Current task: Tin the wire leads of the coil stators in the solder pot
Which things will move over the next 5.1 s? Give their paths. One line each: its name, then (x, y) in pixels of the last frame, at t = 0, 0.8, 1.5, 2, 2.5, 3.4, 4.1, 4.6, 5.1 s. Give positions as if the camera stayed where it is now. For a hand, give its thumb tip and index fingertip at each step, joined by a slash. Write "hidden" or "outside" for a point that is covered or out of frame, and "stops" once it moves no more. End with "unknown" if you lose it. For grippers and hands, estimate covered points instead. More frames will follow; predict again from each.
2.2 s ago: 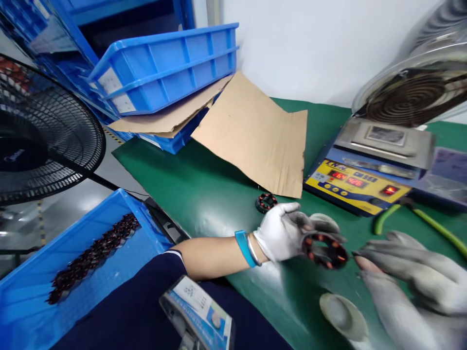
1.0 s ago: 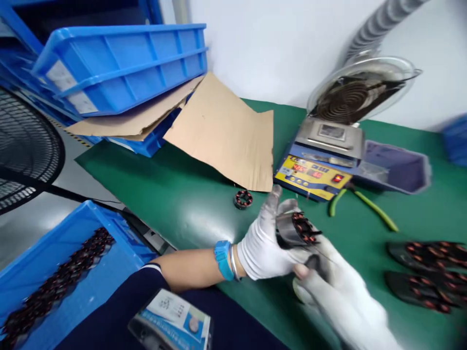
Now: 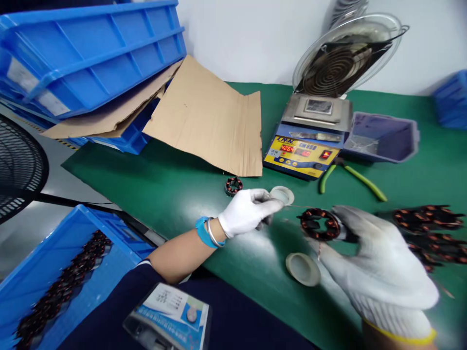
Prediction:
black coil stator with copper windings: (311, 214) (308, 193) (357, 78) (365, 66) (368, 84) (373, 124) (334, 188) (307, 231) (219, 175)
left hand: (293, 210)/(273, 217) (309, 266)/(281, 255) (308, 252)/(287, 242) (307, 255)/(288, 243) (307, 236)/(293, 206) (314, 253)/(299, 216) (314, 257)/(305, 217) (319, 262)/(310, 236) (241, 191)/(235, 189)

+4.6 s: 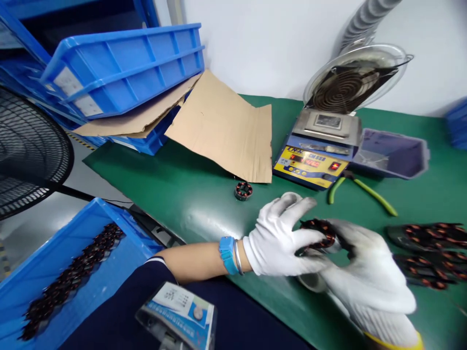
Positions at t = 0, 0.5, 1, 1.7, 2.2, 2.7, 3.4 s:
black coil stator with copper windings: (318, 236) (231, 179) stops
black coil stator with copper windings: (414, 269) (421, 270) (326, 246) (307, 246) (302, 243) (306, 227) (331, 237)
left hand: (329, 266)/(320, 241) (252, 195)/(247, 193) (335, 258)/(338, 233) (280, 188)/(301, 227) (303, 210)/(313, 239) (299, 204)/(318, 218) (307, 224)/(286, 219)
right hand: (311, 248)/(317, 228) (381, 261)/(416, 262) (338, 261)/(338, 251) (341, 246)/(330, 243) unknown

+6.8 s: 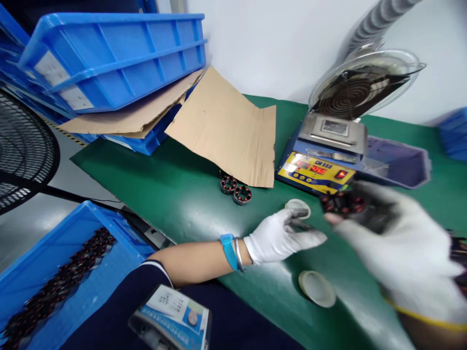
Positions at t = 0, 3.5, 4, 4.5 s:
black coil stator with copper windings: (343, 204) (257, 209) stops
black coil stator with copper windings: hidden hidden (314, 263) (341, 258)
left hand: (331, 246)/(315, 218) (287, 210)/(297, 223) (341, 266)/(337, 270) (324, 254)/(304, 257)

